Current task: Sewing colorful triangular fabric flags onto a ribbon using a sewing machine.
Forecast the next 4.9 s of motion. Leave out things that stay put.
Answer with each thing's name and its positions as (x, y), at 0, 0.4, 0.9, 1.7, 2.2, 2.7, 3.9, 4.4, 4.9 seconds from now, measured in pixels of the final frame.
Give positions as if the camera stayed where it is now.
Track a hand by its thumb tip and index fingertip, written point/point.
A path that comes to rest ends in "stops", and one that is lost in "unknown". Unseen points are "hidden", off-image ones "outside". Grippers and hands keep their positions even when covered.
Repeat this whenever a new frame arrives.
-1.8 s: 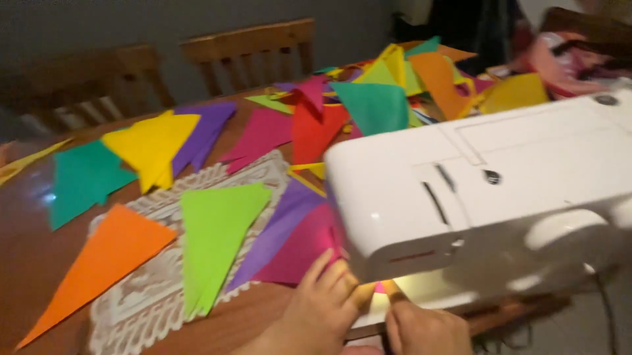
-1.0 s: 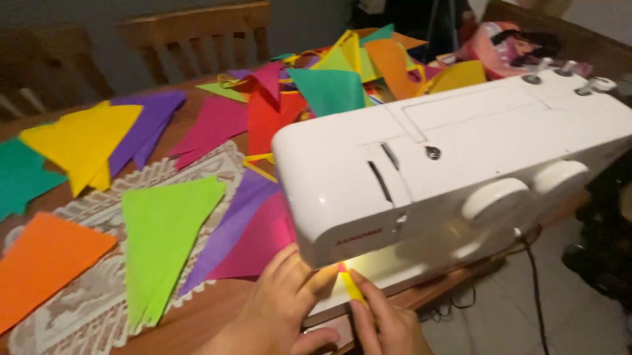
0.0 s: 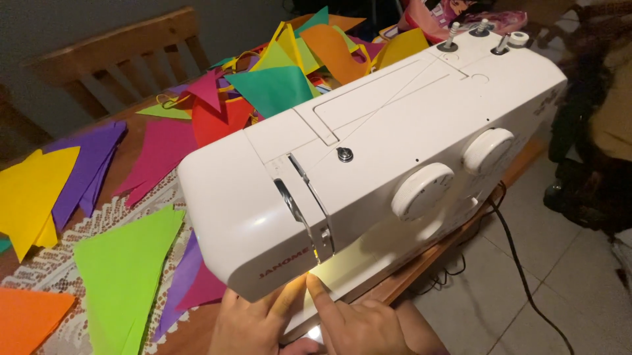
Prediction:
magenta triangular fabric flag: (202, 289) (200, 283) (195, 274) (195, 275) (193, 278) (194, 276) (201, 253) stops
orange triangular fabric flag: (28, 318) (28, 318) (28, 318) (28, 318) (28, 318) (28, 318) (28, 318) (12, 307) (16, 302)
yellow ribbon with flags attached: (311, 272) (314, 265) (318, 257) (312, 285) (312, 285) hidden (308, 264) (305, 267) (310, 288)
left hand: (318, 345)/(301, 274) (304, 340)/(295, 269) (297, 326)/(288, 268) (306, 331)/(305, 268) (314, 341)/(310, 272) (306, 340)/(305, 270) (6, 314)/outside (36, 329)/(24, 323) (26, 331)/outside
right hand: (336, 308)/(316, 275) (324, 314)/(322, 299) (335, 314)/(322, 279) (354, 337)/(324, 295) (332, 326)/(321, 288) (339, 305)/(313, 274) (318, 285)/(311, 262) (316, 280)/(315, 266) (294, 320)/(291, 292)

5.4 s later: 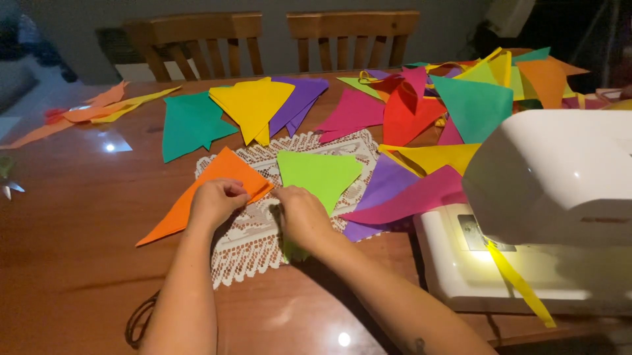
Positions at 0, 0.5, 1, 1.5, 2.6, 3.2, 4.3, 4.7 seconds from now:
orange triangular fabric flag: (219, 173) (208, 168) hidden hidden (516, 294) (503, 288) (505, 289) (495, 286)
yellow ribbon with flags attached: (516, 281) (516, 281) (516, 281) (516, 281) (493, 275) (488, 286) (479, 277) (475, 279)
left hand: (246, 197)/(246, 205) (236, 184)/(237, 190) unknown
right hand: (276, 206)/(270, 194) (256, 198)/(262, 197) (268, 204)/(264, 201) (391, 317)/(396, 275) (515, 285)/(511, 272) (504, 300)/(508, 279) (509, 306)/(502, 290) (506, 305)/(510, 315)

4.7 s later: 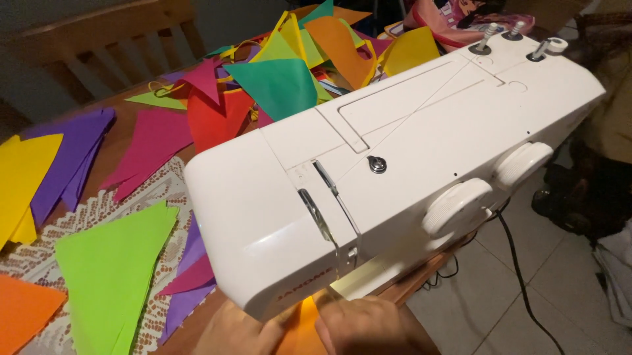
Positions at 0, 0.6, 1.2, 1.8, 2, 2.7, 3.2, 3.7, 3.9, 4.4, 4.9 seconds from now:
orange triangular fabric flag: (301, 331) (318, 337) (310, 331) (316, 333) (319, 334) (320, 337) (317, 336) (320, 337) (318, 341) stops
yellow ribbon with flags attached: (309, 301) (314, 301) (313, 298) (320, 297) (322, 298) (325, 297) (327, 292) (324, 294) stops
left hand: (292, 308)/(291, 307) (297, 326)/(310, 303) (314, 333)/(303, 297) (306, 329)/(307, 294) (301, 324)/(308, 297) (296, 325)/(308, 304) outside/(303, 304) (299, 338)/(308, 304) (307, 344)/(311, 303) (303, 326)/(317, 301) (302, 320)/(320, 304)
right hand: (336, 323)/(339, 336) (317, 324)/(326, 286) (343, 323)/(325, 290) (341, 311)/(351, 325) (346, 312)/(332, 291) (338, 304)/(338, 308) (336, 298)/(335, 300) (333, 304)/(336, 311) (333, 305)/(337, 315) (332, 307)/(342, 317) (338, 309)/(322, 294)

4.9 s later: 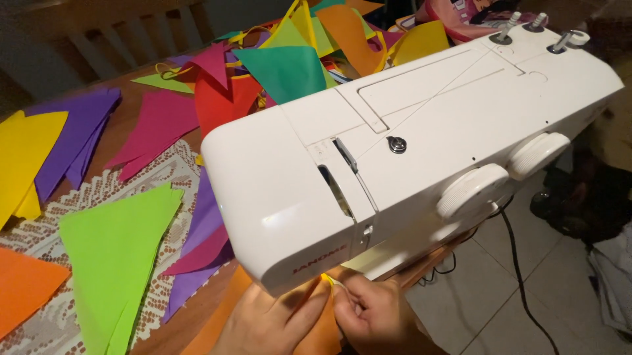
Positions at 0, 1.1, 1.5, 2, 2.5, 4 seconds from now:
orange triangular fabric flag: (316, 330) (308, 318) (306, 318) (287, 293) (269, 331) (269, 331)
yellow ribbon with flags attached: (329, 280) (327, 277) (328, 279) (313, 282) hidden hidden
left hand: (305, 302)/(324, 287) (300, 302)/(330, 294) (300, 303)/(337, 297) outside outside outside
right hand: (341, 293)/(325, 278) (351, 306)/(326, 281) (355, 307)/(330, 282) (344, 292)/(333, 280) unknown

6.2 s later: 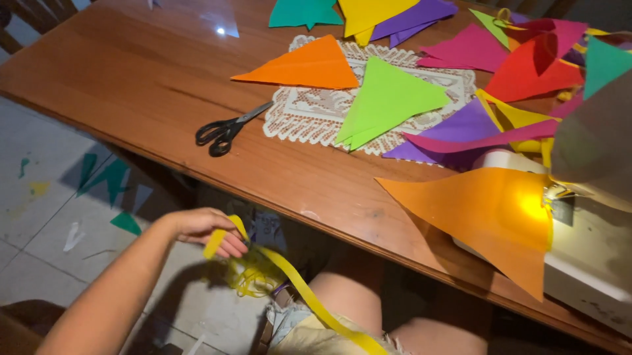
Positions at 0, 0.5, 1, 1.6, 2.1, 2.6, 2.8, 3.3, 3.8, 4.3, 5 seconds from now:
orange triangular fabric flag: (489, 215) (489, 215) (489, 215) (489, 215) (489, 215) (489, 215) (486, 238) (452, 252) (494, 244) (489, 257) (478, 261)
long yellow ribbon strip: (276, 258) (464, 318) (489, 305) (540, 326) (507, 324) (479, 331) (549, 272) (519, 262) (510, 272) (507, 262) (490, 256)
left hand: (236, 226)/(244, 242) (469, 335)/(486, 305) (516, 318)/(522, 322) (532, 309)/(546, 328) (515, 309)/(522, 323) (520, 314)/(507, 326) (547, 275)/(565, 237) (491, 236)/(500, 234) (531, 228)/(547, 211) (542, 266)/(542, 227) (525, 275)/(539, 230)

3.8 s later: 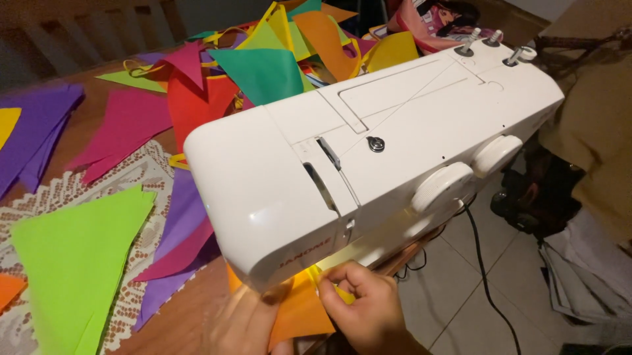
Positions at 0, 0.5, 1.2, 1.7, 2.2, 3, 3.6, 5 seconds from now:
orange triangular fabric flag: (291, 311) (300, 322) (300, 325) (304, 329) (299, 322) (307, 316) (293, 318) (298, 312)
long yellow ribbon strip: (328, 284) (321, 281) (311, 284) (309, 282) (318, 279) (313, 282) (302, 291) (316, 283)
left hand: (282, 326)/(285, 276) (318, 347)/(297, 281) (322, 340)/(300, 277) (310, 316)/(305, 278) (308, 321)/(304, 286) (294, 301)/(306, 274) (286, 317)/(299, 279) (312, 326)/(303, 283)
right hand: (324, 281)/(327, 288) (320, 281)/(324, 289) (317, 286)/(310, 283) (316, 289)/(305, 296) (313, 305)/(312, 278) (313, 312)/(315, 285) (307, 298)/(323, 306) (329, 296)/(318, 275)

